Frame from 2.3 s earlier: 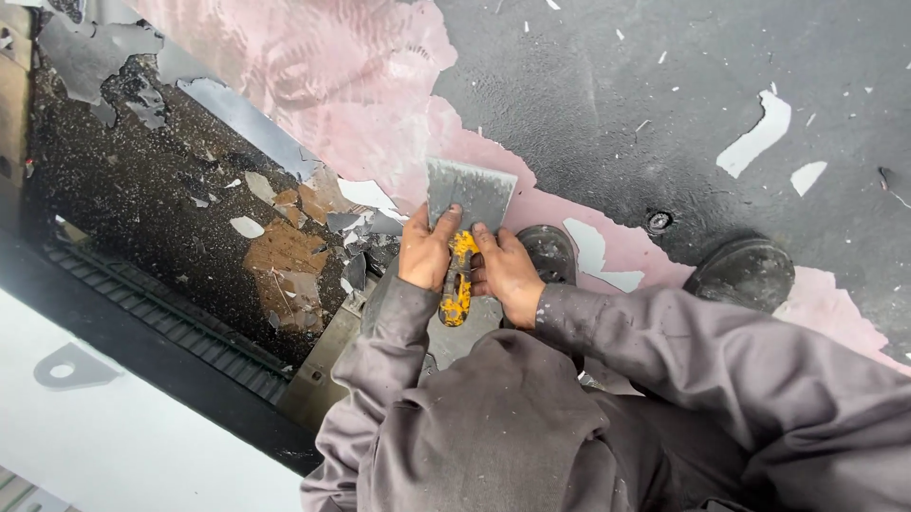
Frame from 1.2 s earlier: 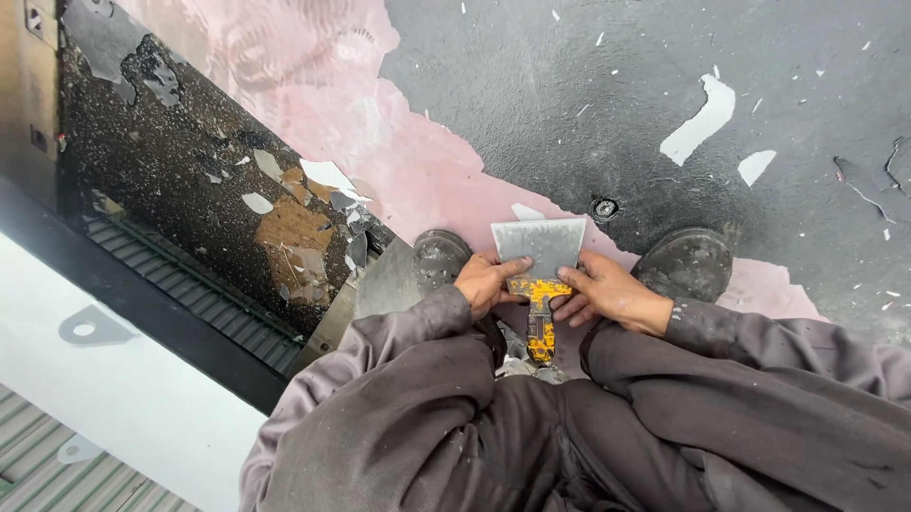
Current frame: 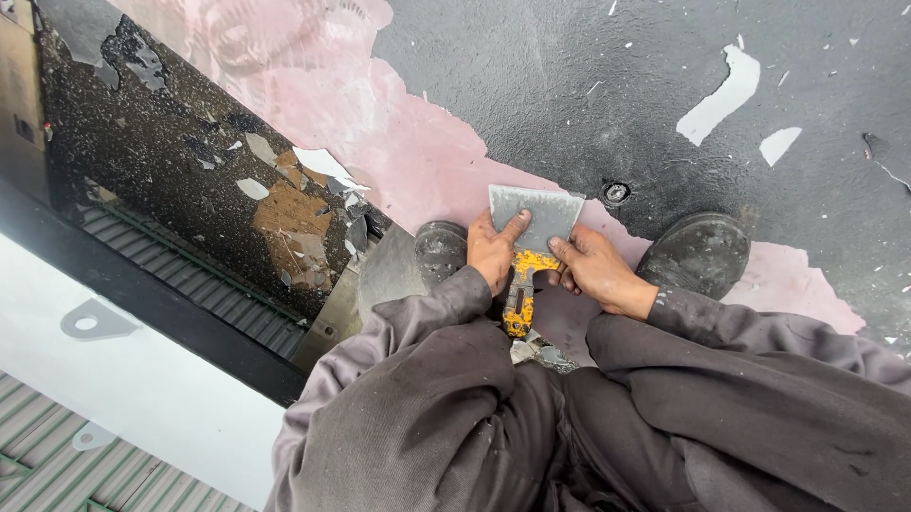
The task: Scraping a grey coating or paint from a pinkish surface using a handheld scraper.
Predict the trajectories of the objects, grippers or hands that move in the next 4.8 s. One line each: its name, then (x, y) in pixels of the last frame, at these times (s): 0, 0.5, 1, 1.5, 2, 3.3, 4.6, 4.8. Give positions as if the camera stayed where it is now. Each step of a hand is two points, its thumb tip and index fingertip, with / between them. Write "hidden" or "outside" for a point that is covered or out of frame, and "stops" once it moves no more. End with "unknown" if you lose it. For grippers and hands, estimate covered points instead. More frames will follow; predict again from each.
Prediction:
wide metal scraper with yellow handle: (530, 253) (527, 225) (535, 272) (529, 257) (524, 250) (539, 236) outside outside
left hand: (525, 214)/(524, 206) (502, 185)/(504, 180) (520, 245)/(527, 238) (520, 225)/(526, 220) (508, 217)/(516, 209) (483, 220)/(472, 208) (619, 199)/(620, 205) (733, 170)/(728, 177)
right hand: (553, 239)/(544, 245) (551, 208)/(547, 216) (559, 246)/(547, 253) (551, 234)/(540, 233) (553, 232)/(548, 229) (552, 231)/(545, 226) (896, 165)/(883, 137) outside

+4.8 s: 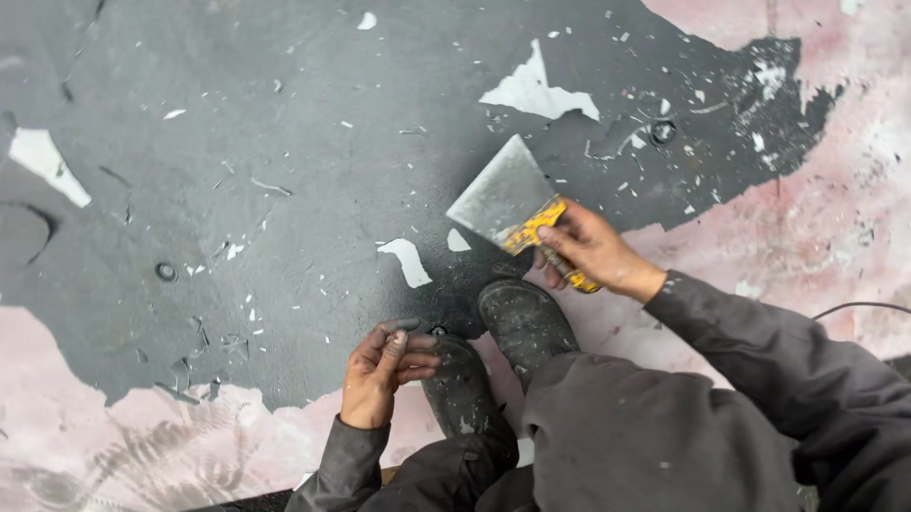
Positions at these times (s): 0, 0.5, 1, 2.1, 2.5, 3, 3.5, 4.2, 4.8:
wide metal scraper with yellow handle: (528, 220) (734, 410) hidden (762, 367) stops
black power bank: hidden hidden hidden (817, 480) outside outside outside outside outside
left hand: (395, 333)/(412, 322) (496, 273)/(517, 274) (577, 243)/(585, 225) (802, 480)/(830, 478) outside outside outside outside outside
right hand: (546, 231)/(534, 213) (735, 413)/(721, 404) (855, 510)/(850, 503) outside outside outside outside outside outside

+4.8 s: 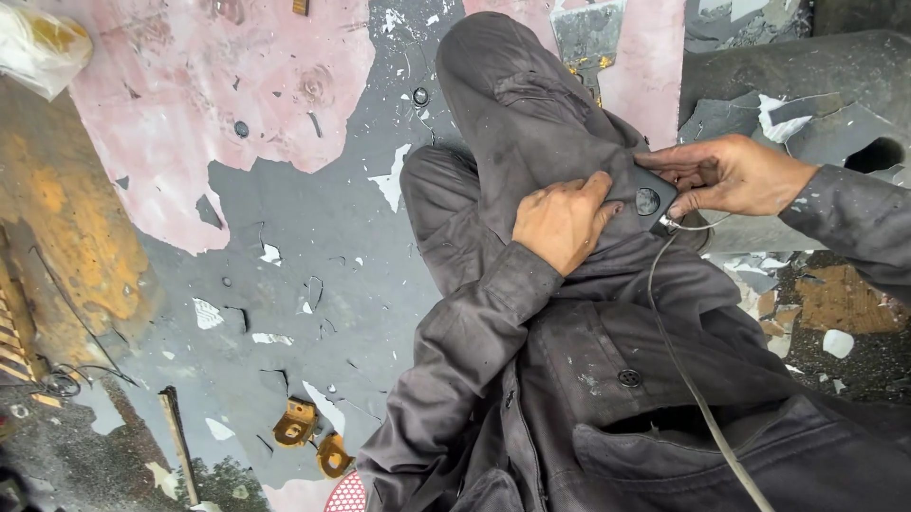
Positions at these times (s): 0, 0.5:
light grey charging cable: (663, 327) (719, 340)
left hand: (620, 214)/(594, 192) (630, 222)/(614, 207)
right hand: (678, 213)/(641, 164) (598, 181)/(595, 162)

